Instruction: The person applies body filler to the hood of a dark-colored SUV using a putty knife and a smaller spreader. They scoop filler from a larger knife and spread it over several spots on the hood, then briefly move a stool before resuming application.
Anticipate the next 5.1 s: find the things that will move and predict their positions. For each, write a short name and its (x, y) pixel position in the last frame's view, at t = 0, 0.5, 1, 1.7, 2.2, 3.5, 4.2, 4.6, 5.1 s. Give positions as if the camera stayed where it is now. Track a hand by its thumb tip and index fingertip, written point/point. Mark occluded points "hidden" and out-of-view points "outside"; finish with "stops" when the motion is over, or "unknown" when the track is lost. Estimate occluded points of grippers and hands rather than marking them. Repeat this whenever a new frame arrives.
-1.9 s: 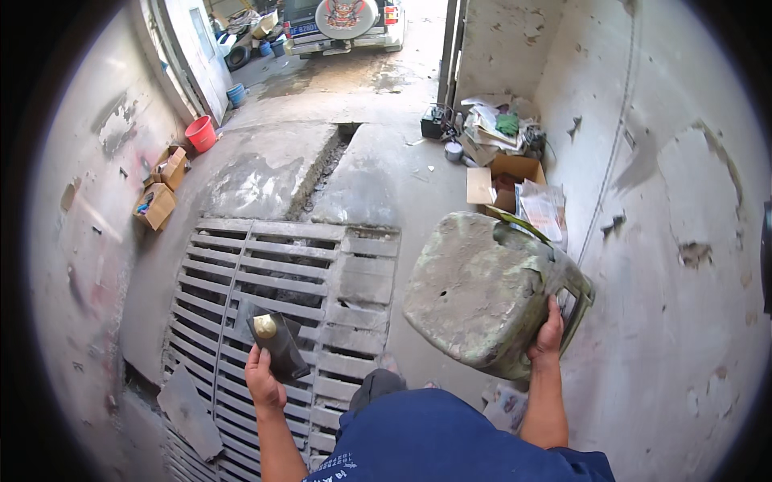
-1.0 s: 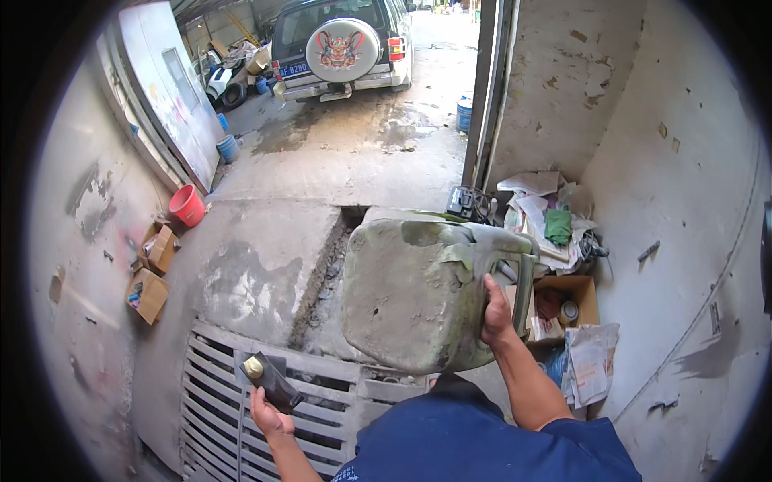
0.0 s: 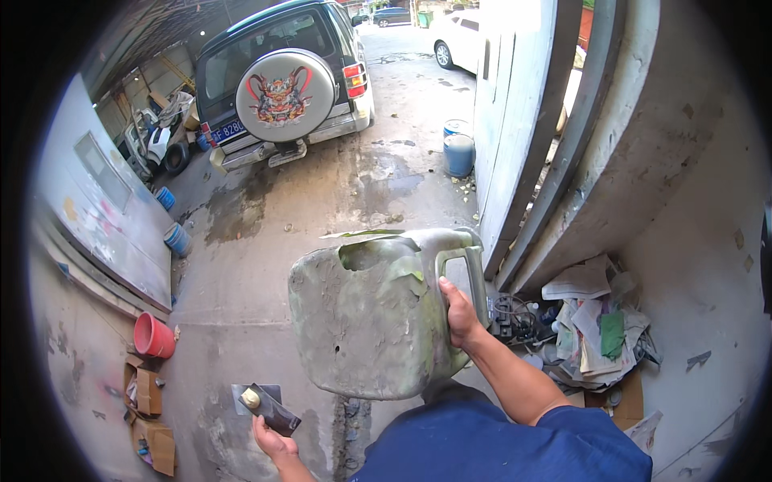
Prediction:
worn green plastic stool: (380, 313) (376, 126) (388, 76) (412, 64) (425, 56) (451, 48) (422, 34) (406, 32) (384, 19)
large metal putty knife with filler: (269, 410) (278, 283) (304, 175) (365, 123) (394, 94) (412, 48) (388, 30) (374, 27) (360, 18)
small metal spreader: (257, 396) (270, 273) (298, 168) (360, 119) (389, 90) (408, 46) (384, 28) (370, 25) (355, 16)
left hand: (259, 415)/(258, 403) (268, 283)/(268, 280) (298, 172)/(297, 175) (361, 121)/(359, 123) (390, 92)/(390, 93) (411, 47)/(409, 48) (387, 29)/(385, 30) (373, 26)/(372, 27) (358, 17)/(357, 18)
right hand: (443, 278)/(421, 285) (412, 154)/(402, 164) (426, 105)/(418, 111) (439, 80)/(433, 84) (447, 71)/(442, 72) (465, 60)/(461, 62) (437, 43)/(434, 46) (421, 40)/(418, 43) (398, 26)/(395, 29)

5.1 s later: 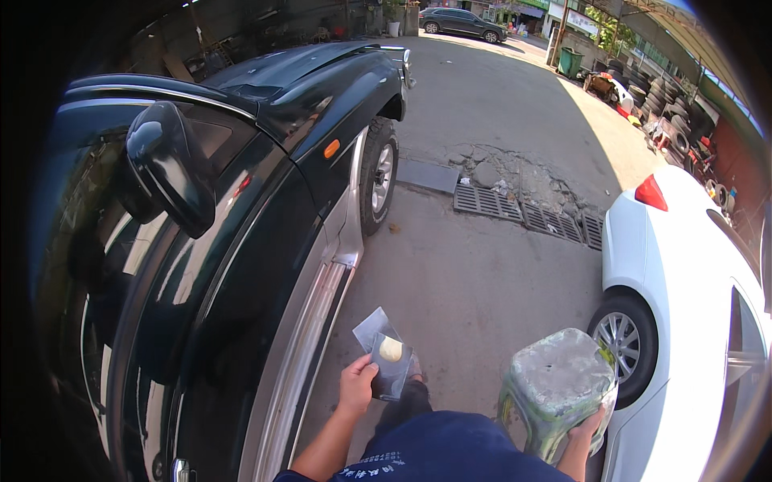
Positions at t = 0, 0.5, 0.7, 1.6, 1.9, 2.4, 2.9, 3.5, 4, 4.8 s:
worn green plastic stool: (558, 388) (481, 137) (442, 122) (394, 178) (399, 175) (399, 175) (399, 175) (399, 175) (399, 175) hidden
large metal putty knife with filler: (390, 365) (374, 206) (362, 203) (381, 231) (395, 206) (379, 174) (339, 153) (305, 136) (267, 115) (262, 110)
small metal spreader: (375, 331) (365, 188) (350, 192) (369, 228) (384, 203) (367, 170) (328, 148) (297, 131) (263, 116) (255, 114)
dark blue SUV hood: (289, 66) (289, 66) (289, 66) (289, 66) (289, 66) (289, 66) (289, 66) (319, 90) (301, 106) (291, 133)
left hand: (372, 364)/(378, 353) (364, 203)/(367, 201) (349, 201)/(349, 202) (373, 230)/(372, 232) (388, 205)/(387, 206) (375, 173)/(371, 174) (336, 150)/(328, 152) (302, 132)/(294, 133) (264, 113)/(261, 115) (257, 106)/(254, 113)
right hand: (603, 403)/(589, 394) (551, 194)/(540, 195) (500, 166)/(492, 169) (432, 207)/(429, 219) (427, 249)/(438, 256) (433, 214)/(434, 215) (399, 152)/(398, 156) (347, 88)/(346, 84) (329, 97)/(333, 91) (322, 101)/(319, 100)

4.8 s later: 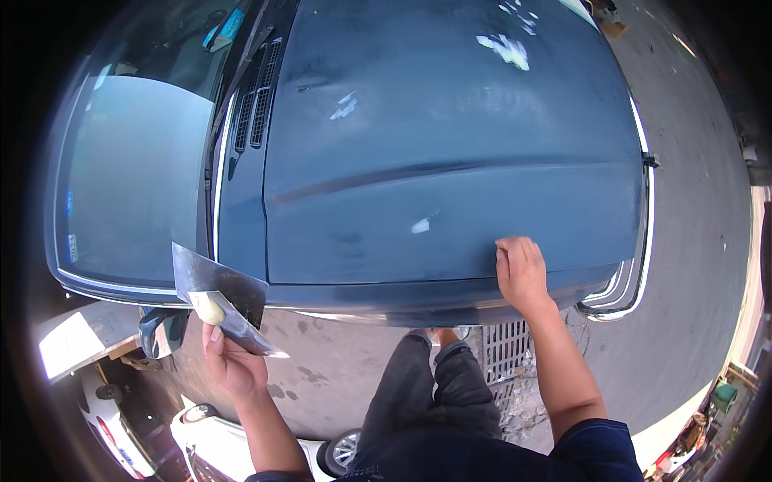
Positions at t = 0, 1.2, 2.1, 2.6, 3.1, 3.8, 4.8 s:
large metal putty knife with filler: (232, 323) (288, 316) (337, 262) (334, 250) (261, 139) (276, 93) (276, 93)
small metal spreader: (220, 284) (291, 281) (396, 244) (371, 249) (425, 200) (414, 155) (381, 161)
left hand: (213, 334)/(212, 300) (272, 318)/(281, 297) (330, 285)/(327, 255) (324, 278)/(317, 249) (249, 152)/(243, 136) (258, 102)/(262, 87) (259, 103)/(264, 86)
right hand: (493, 257)/(496, 243) (346, 298)/(340, 296) (400, 282)/(388, 245) (382, 288)/(369, 257) (427, 227)/(425, 192) (414, 182)/(407, 149) (379, 185)/(369, 157)

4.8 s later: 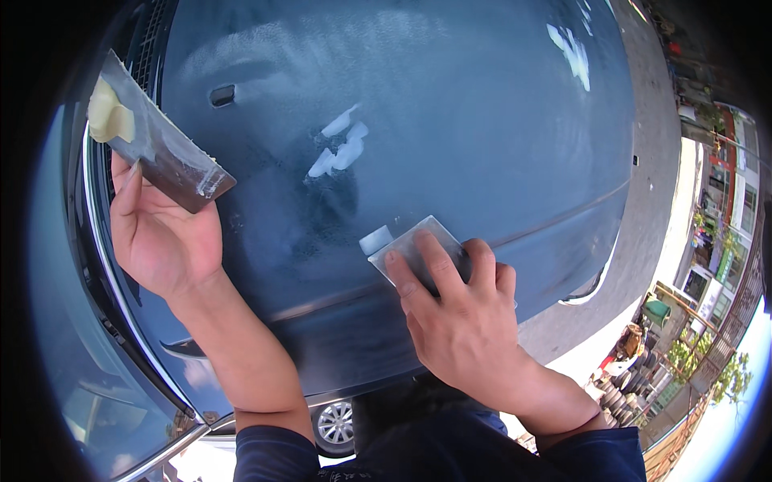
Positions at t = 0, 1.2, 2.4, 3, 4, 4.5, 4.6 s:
large metal putty knife with filler: (157, 135) (153, 151) (146, 158) (150, 156) (215, 120) (132, 137) (128, 146)
small metal spreader: (419, 259) (505, 220) (501, 229) (497, 230) (397, 125) (489, 182) (497, 221)
left hand: (127, 181)/(127, 127) (132, 187)/(138, 144) (135, 184)/(148, 145) (137, 188)/(144, 141) (201, 164)/(188, 106) (127, 191)/(105, 152) (115, 201)/(95, 158)
right hand: (422, 301)/(401, 260) (499, 258)/(499, 212) (495, 274)/(497, 229) (492, 273)/(489, 228) (398, 206)/(376, 140) (475, 245)/(471, 187) (486, 267)/(488, 214)

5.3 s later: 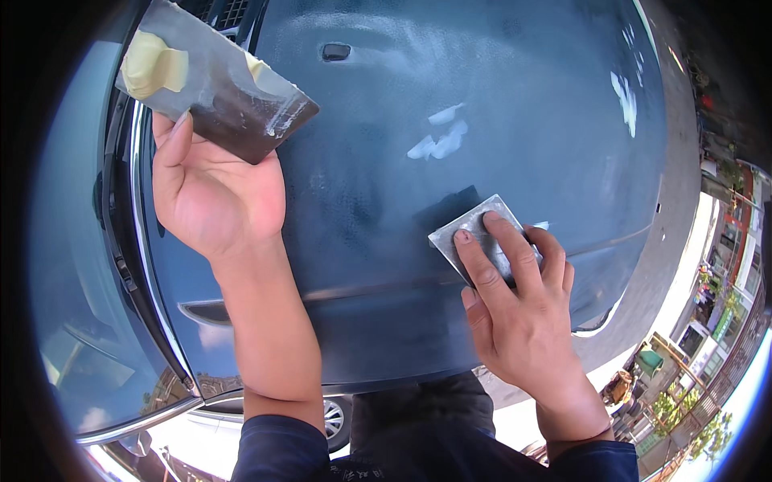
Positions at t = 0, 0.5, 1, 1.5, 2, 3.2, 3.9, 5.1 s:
large metal putty knife with filler: (217, 82) (212, 91) (205, 85) outside outside outside outside outside
small metal spreader: (482, 245) (557, 218) (593, 267) (610, 248) (578, 156) (503, 93) (517, 86) outside
left hand: (174, 127)/(170, 75) (177, 136)/(168, 86) (189, 109)/(182, 65) outside outside outside outside outside
right hand: (484, 292)/(470, 244) (549, 255)/(558, 204) (584, 297)/(600, 258) (601, 274)/(613, 238) (573, 197)/(575, 144) (512, 139)/(490, 83) (527, 132)/(506, 76) outside

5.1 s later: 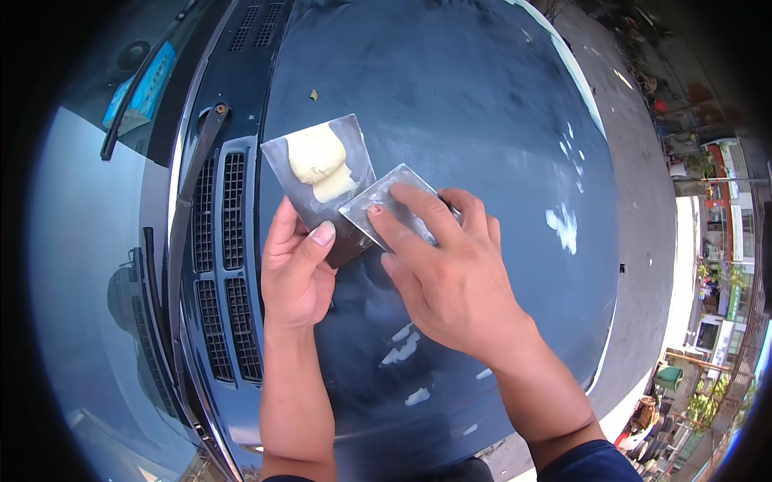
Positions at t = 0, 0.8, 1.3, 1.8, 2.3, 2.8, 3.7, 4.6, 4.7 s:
large metal putty knife with filler: (326, 187) (251, 201) stops
small metal spreader: (393, 213) (526, 255) (480, 248) (469, 260) (469, 255) (492, 308) (483, 314) (475, 330) (482, 329)
left hand: (325, 230)/(311, 174) (234, 234)/(222, 196) (234, 233)/(223, 193) (233, 231)/(223, 193) (231, 229)/(222, 193) (234, 222)/(223, 188) stops
right hand: (408, 258)/(390, 212) (527, 282)/(528, 243) (488, 281)/(477, 247) (471, 290)/(462, 257) (475, 288)/(467, 255) (495, 339)/(487, 307) (488, 346)/(476, 316) (480, 361)/(470, 330) (483, 357)/(474, 326)

